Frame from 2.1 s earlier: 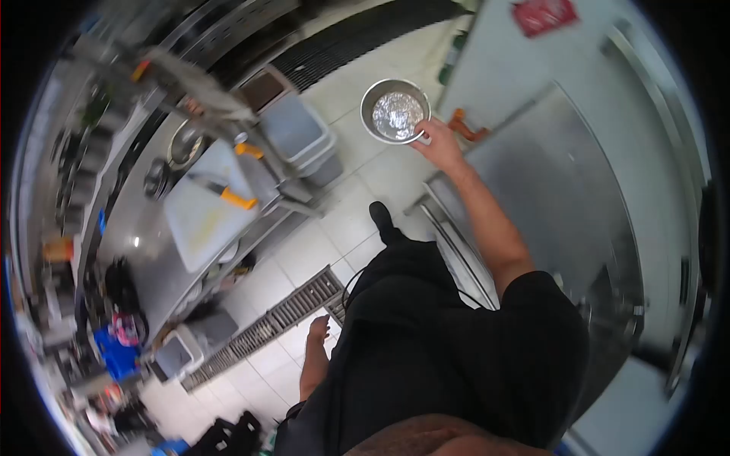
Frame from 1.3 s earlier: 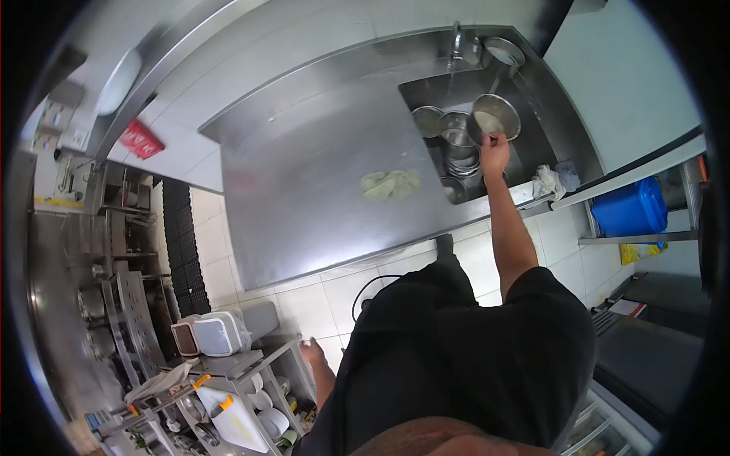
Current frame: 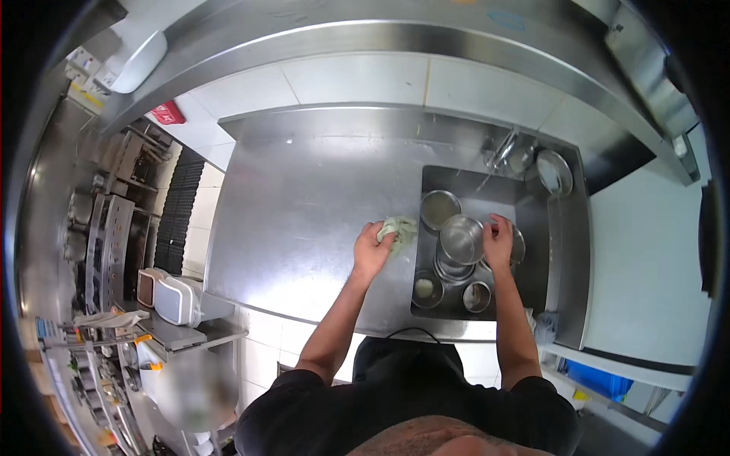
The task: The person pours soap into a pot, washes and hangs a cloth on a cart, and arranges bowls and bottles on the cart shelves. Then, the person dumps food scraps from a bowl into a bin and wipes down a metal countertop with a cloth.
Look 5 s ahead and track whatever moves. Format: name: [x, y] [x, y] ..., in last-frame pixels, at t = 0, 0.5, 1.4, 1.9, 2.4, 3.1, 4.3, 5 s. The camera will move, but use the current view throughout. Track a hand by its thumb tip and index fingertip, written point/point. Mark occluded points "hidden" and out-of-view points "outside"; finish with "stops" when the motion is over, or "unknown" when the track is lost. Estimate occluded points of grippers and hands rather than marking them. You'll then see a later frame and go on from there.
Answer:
light green cloth: [397, 231] [432, 195] [472, 214] [467, 195] [456, 198] [494, 203] [478, 187] [480, 179]
pressure cooker with black handle: [650, 68] [650, 68] [650, 68] [650, 68] [667, 86] [659, 74] hidden hidden
left hand: [390, 235]/[389, 229] [437, 185]/[434, 178] [473, 182]/[480, 187] [466, 176]/[472, 180] [453, 178]/[462, 182] [498, 183]/[500, 186] [494, 174]/[486, 176] [456, 184]/[446, 157]
right hand: [487, 225]/[493, 214] [478, 194]/[492, 183] [483, 191]/[485, 181] unknown

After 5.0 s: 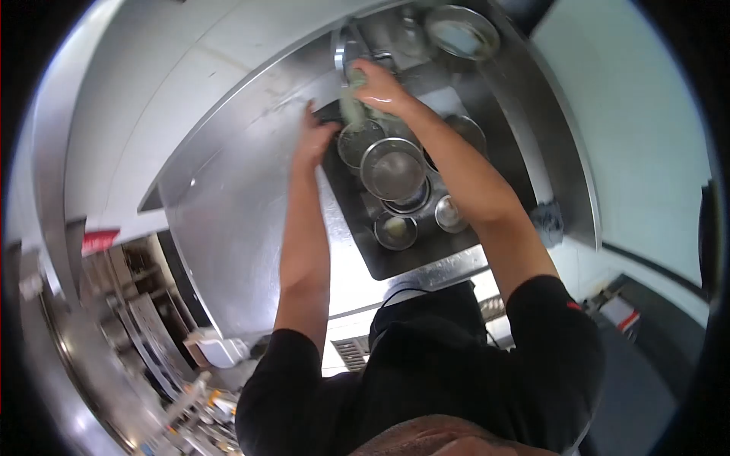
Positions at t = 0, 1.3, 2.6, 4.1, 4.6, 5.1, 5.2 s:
light green cloth: [354, 103] hidden [552, 206] stops
blue-gray cloth: [547, 222] [547, 222] [576, 257] [353, 106] [369, 101] [341, 108] [342, 111]
left hand: [334, 125]/[310, 103] [394, 162]/[394, 155] [549, 219]/[552, 207] [345, 102]/[348, 101] [356, 99]/[346, 103] [345, 89]/[338, 83] [340, 87]/[338, 80]
right hand: [352, 93]/[351, 72] [390, 156]/[378, 138] [575, 257]/[580, 263] [357, 109]/[360, 90] [373, 83]/[370, 85] [325, 141]/[333, 103] [327, 146]/[332, 110]

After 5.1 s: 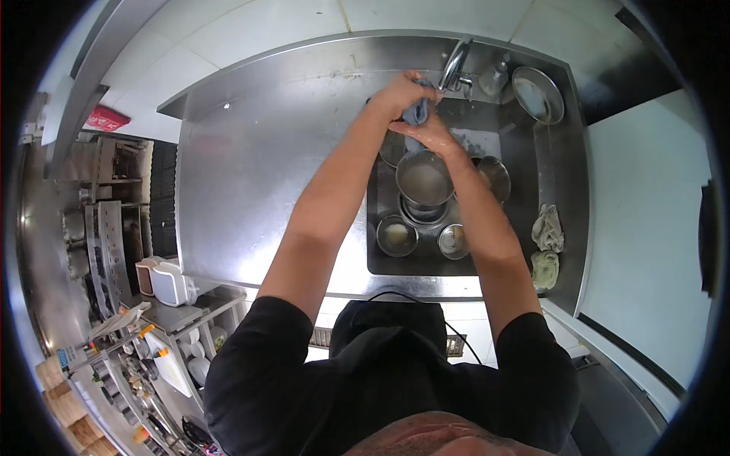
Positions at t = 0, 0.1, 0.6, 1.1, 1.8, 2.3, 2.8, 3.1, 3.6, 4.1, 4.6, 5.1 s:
blue-gray cloth: [419, 105] [419, 107] [409, 112] [440, 121] [421, 115] [435, 153] [448, 193] [455, 216] [380, 195] [365, 205] [415, 48] [239, 78]
left hand: [437, 90]/[431, 82] [437, 87]/[435, 80] [382, 115]/[373, 98] [448, 136]/[447, 125] [432, 122]/[436, 124] [430, 161]/[427, 151] [448, 180]/[449, 173] [446, 187]/[448, 180] [390, 212]/[370, 201] [377, 222]/[355, 206] [225, 217]/[213, 214] [179, 236]/[185, 249]
right hand: [394, 124]/[412, 97] [395, 129]/[408, 102] [441, 106]/[440, 89] [451, 98]/[452, 95] [442, 146]/[437, 124] [436, 156]/[434, 141] [435, 194]/[440, 196] [443, 199]/[444, 206] [460, 91]/[463, 95] [374, 204]/[377, 190] [414, 60]/[430, 52] [244, 83]/[247, 73]

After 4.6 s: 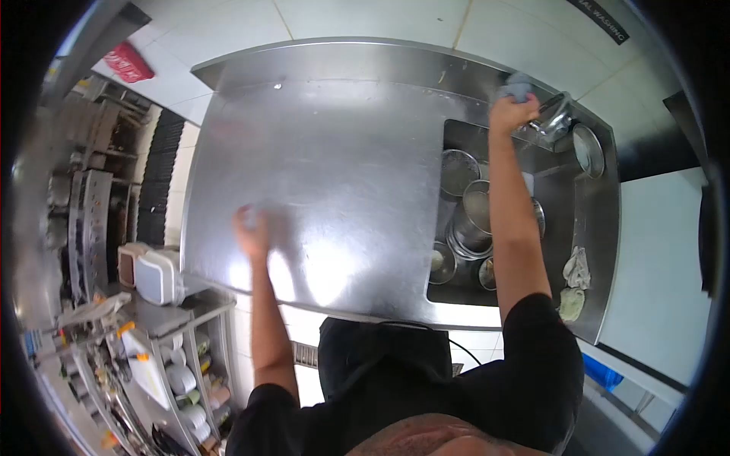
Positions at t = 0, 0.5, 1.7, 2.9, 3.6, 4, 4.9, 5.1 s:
blue-gray cloth: [518, 88] [321, 54] [480, 92] [242, 93] [381, 109] [227, 100] [186, 209] [180, 245]
left hand: [262, 214]/[247, 208] [186, 226]/[188, 243] [187, 223]/[186, 241] [186, 224]/[186, 242] [184, 225]/[185, 242] [181, 225]/[183, 241] [177, 275]/[179, 262] [175, 278]/[175, 265]
right hand: [511, 97]/[527, 95] [317, 63]/[328, 52] [455, 90]/[476, 96] [237, 102]/[241, 93] [370, 113]/[385, 94] [220, 103]/[216, 94] [186, 220]/[175, 215] [179, 254]/[171, 257]

